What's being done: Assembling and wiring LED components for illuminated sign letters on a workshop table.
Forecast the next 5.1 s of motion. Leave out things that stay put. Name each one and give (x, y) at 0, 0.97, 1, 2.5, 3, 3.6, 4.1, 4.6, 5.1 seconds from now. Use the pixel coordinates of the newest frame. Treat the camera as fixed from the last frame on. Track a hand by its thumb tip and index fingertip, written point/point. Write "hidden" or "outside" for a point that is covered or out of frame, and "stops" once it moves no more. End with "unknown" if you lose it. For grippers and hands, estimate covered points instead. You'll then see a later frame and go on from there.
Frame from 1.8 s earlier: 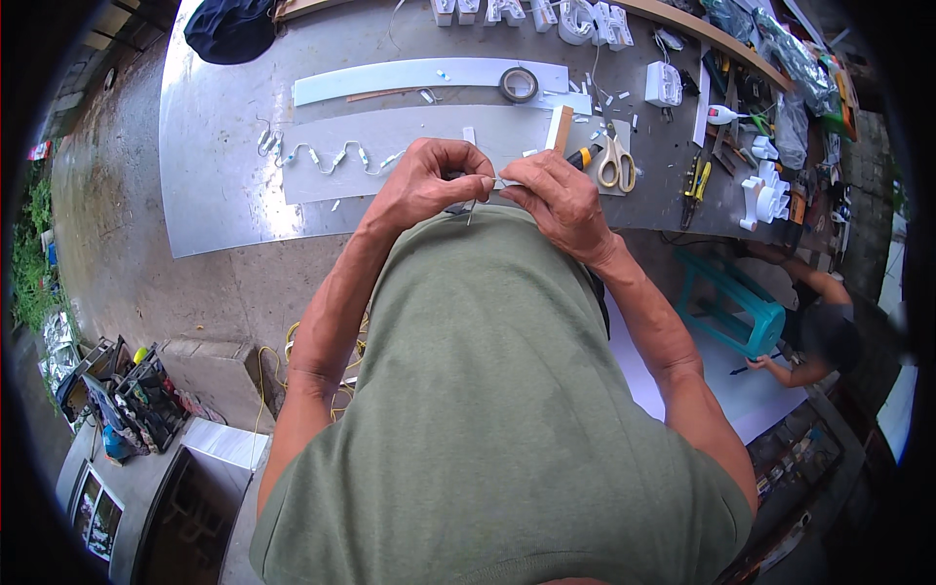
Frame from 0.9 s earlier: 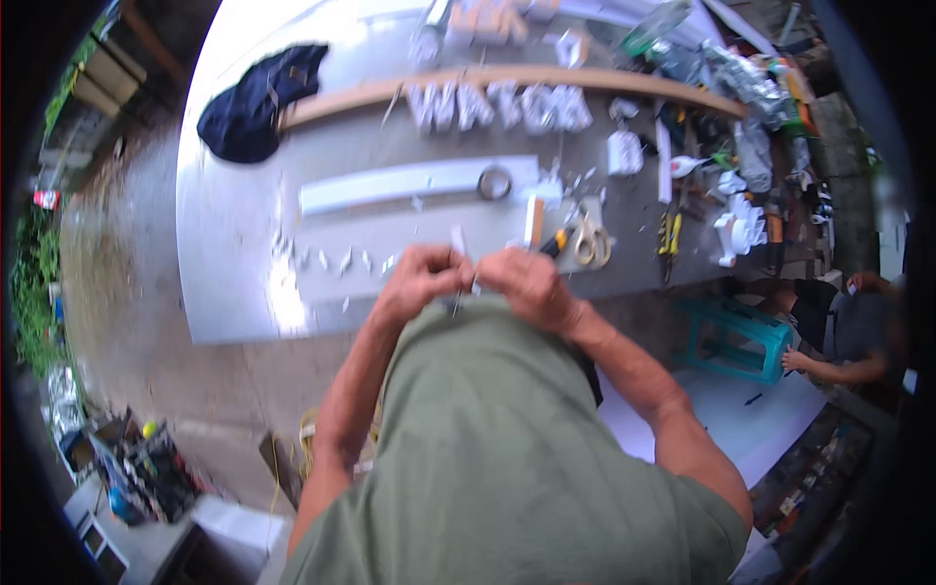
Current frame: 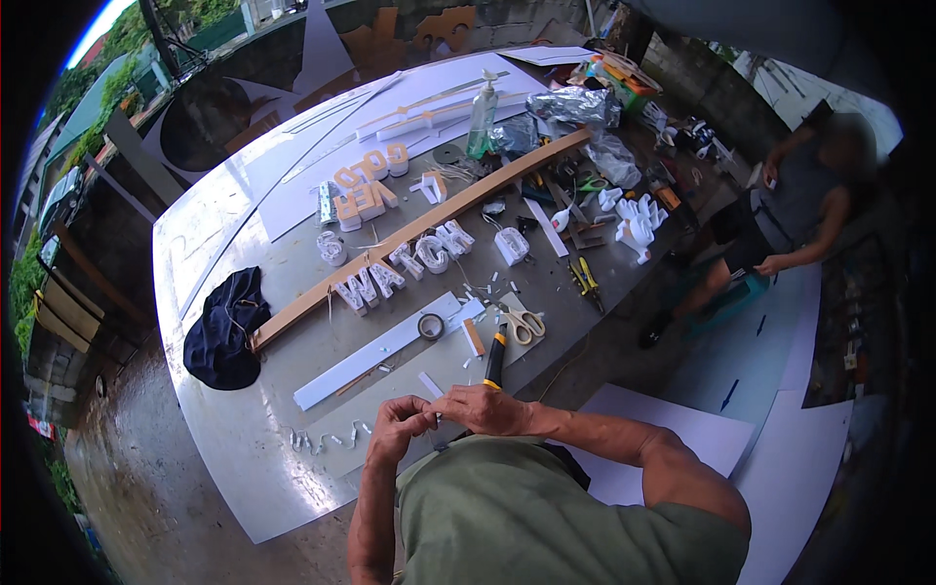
short thin grey-white wire: (436, 421) (424, 426) (422, 430) (400, 431) (400, 431) (399, 434) (401, 433) (403, 421) (404, 412)
left hand: (430, 417)/(433, 415) (427, 413)/(430, 411) (426, 414)/(428, 412) (401, 411)/(405, 410) (402, 409)/(406, 407) (402, 415)/(405, 415) (402, 412)/(408, 410) (401, 406)/(406, 405) (398, 401)/(403, 400)
right hand: (449, 418)/(432, 410) (442, 402)/(443, 398) (443, 405)/(442, 396) (420, 404)/(413, 398) (415, 403)/(413, 400) (413, 406)/(403, 403) (412, 407)/(406, 402) (411, 402)/(404, 399) (409, 400)/(401, 392)

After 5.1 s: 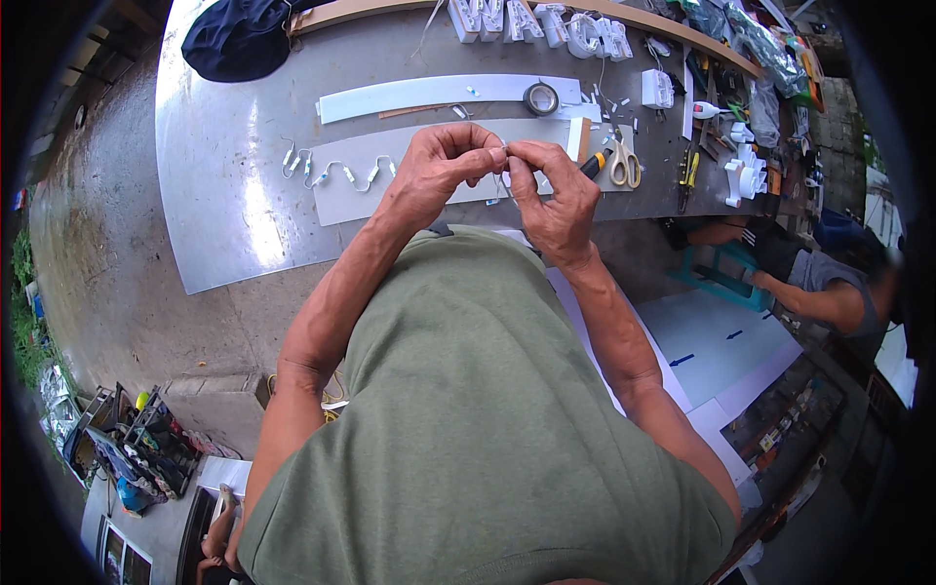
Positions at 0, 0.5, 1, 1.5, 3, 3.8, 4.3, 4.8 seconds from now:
short thin grey-white wire: (497, 175) (498, 167) (496, 165) (496, 164) (493, 159) (490, 139) (487, 149) (478, 153)
left hand: (500, 157)/(499, 159) (493, 146)/(496, 147) (491, 144)/(493, 145) (486, 144)/(483, 137) (494, 145)/(497, 120) (478, 145)/(483, 119) (479, 150)/(485, 137) (469, 150)/(476, 133)
right hand: (514, 164)/(516, 149) (512, 159)/(506, 141) (514, 142)/(508, 137) (513, 146)/(499, 140) (507, 156)/(507, 150) (507, 147)/(507, 140) (495, 166)/(482, 139) (489, 170)/(483, 154)

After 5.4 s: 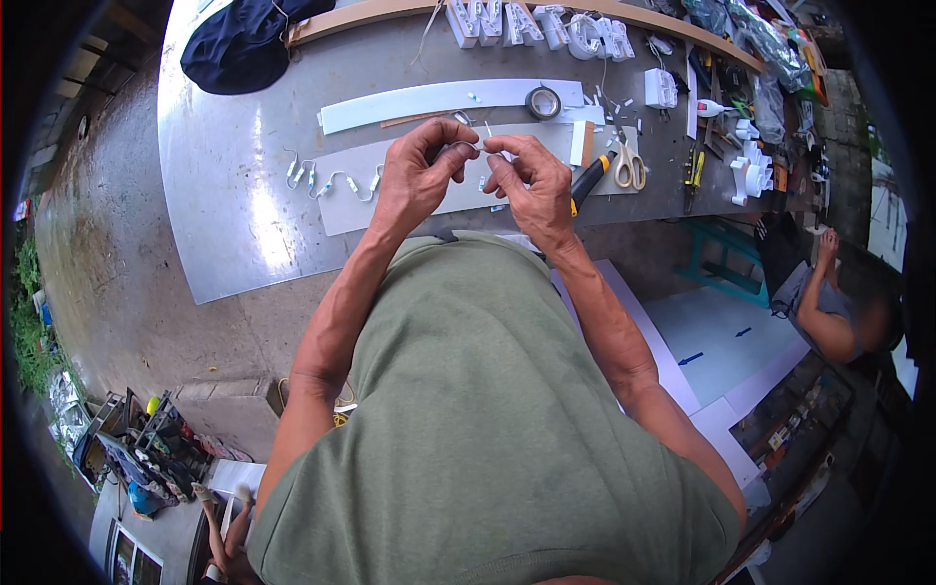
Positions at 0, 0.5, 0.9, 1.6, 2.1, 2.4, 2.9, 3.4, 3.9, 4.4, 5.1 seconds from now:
short thin grey-white wire: (481, 148) (483, 148) (481, 151) (488, 147) (484, 150) (488, 173) (492, 165) (502, 168) (505, 172) stops
left hand: (471, 148)/(472, 141) (467, 144)/(469, 125) (462, 143)/(464, 126) (483, 151)/(486, 146) (483, 147)/(486, 148) (487, 152)/(487, 151) (485, 155)/(487, 157) (492, 170)/(488, 164) (503, 175)/(497, 167) stops
right hand: (495, 157)/(489, 145) (502, 148)/(507, 130) (498, 156)/(504, 132) (485, 161)/(488, 153) (493, 161)/(496, 148) (494, 153)/(495, 147) (506, 172)/(505, 165) (512, 170)/(511, 163) (513, 175)/(514, 170) stops

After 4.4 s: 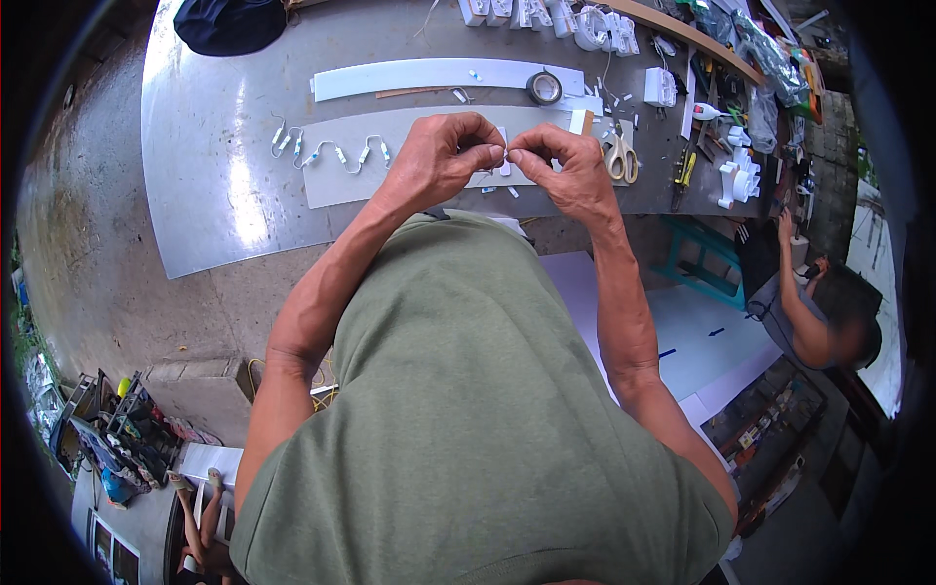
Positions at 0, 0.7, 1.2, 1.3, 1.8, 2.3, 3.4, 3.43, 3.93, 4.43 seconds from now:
short thin grey-white wire: (505, 155) (507, 155) (505, 157) (505, 157) (500, 152) (493, 156) (491, 169) stops
left hand: (500, 152)/(496, 149) (504, 156)/(500, 150) (501, 158)/(497, 153) (502, 158)/(497, 153) (495, 150)/(492, 139) (490, 165)/(490, 164) (494, 164)/(493, 159) (493, 165)/(492, 160) (497, 172)/(492, 170) (496, 167)/(491, 168)
right hand: (513, 155)/(513, 150) (514, 153)/(515, 150) (512, 154)/(512, 151) (512, 153)/(513, 151) (505, 145)/(501, 151) (508, 167)/(504, 150) (514, 173)/(513, 160) stops

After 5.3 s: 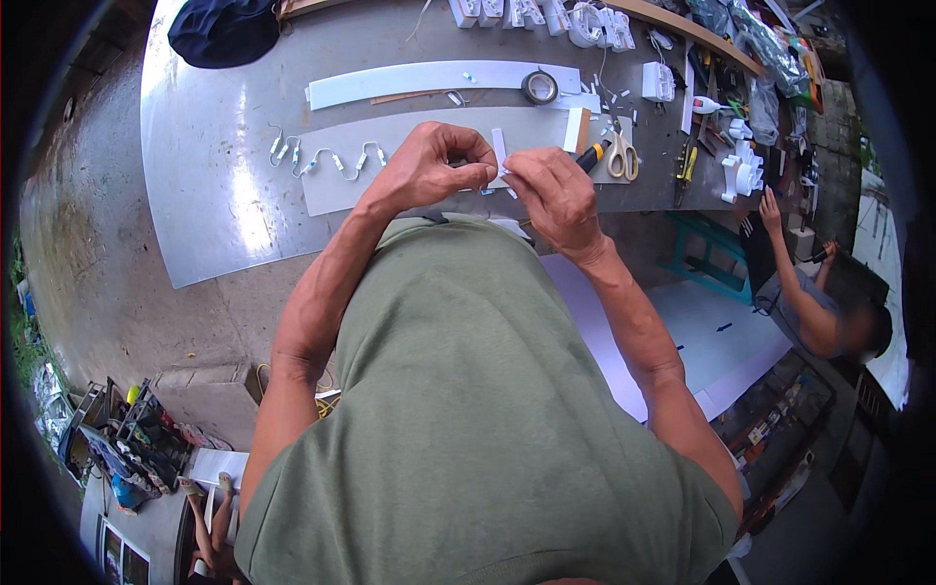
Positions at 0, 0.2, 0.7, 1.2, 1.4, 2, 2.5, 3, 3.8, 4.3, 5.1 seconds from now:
short thin grey-white wire: (490, 177) (489, 179) (487, 180) (489, 181) (482, 185) (486, 184) (482, 192) (485, 188) (480, 197) (491, 179) (493, 185)

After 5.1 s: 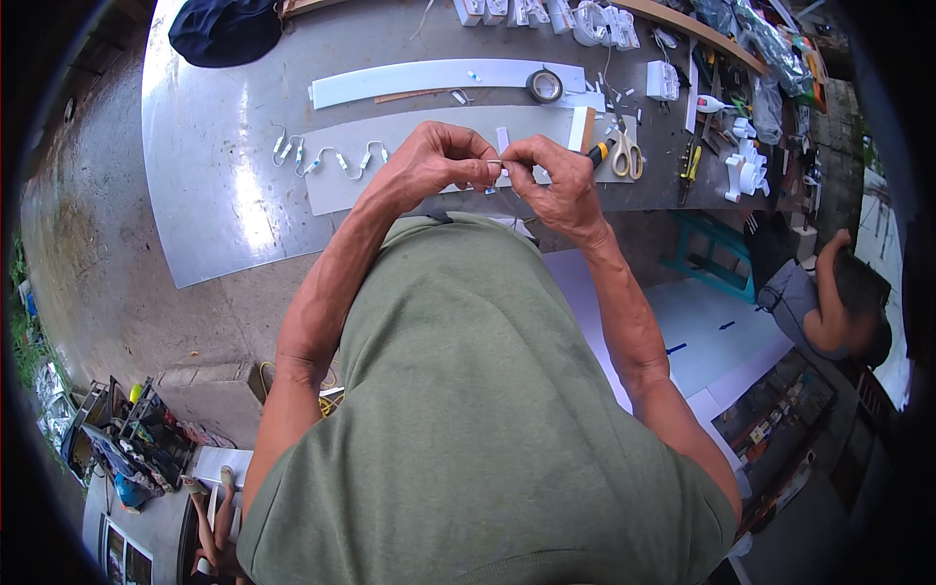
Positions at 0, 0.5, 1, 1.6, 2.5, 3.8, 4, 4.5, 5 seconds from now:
short thin grey-white wire: (499, 184) (491, 163) (483, 154) (483, 144) hidden hidden hidden hidden hidden
black electrical tape roll: (544, 86) (544, 86) (544, 86) (544, 86) (544, 86) (569, 139) (575, 140) (581, 144) (566, 143)
left hand: (495, 176)/(492, 170) (489, 149)/(490, 149) (482, 138)/(491, 136) (483, 149)/(482, 103) (528, 111)/(510, 82) (584, 165)/(572, 110) (577, 175)/(568, 83) (579, 180)/(574, 86) (561, 169)/(572, 92)
right hand: (511, 164)/(508, 157) (503, 159)/(498, 142) (499, 146)/(496, 131) (489, 152)/(491, 143) (473, 139)/(469, 126) (600, 120)/(573, 122) (604, 124)/(577, 118) (598, 156)/(597, 121) (591, 155)/(595, 133)

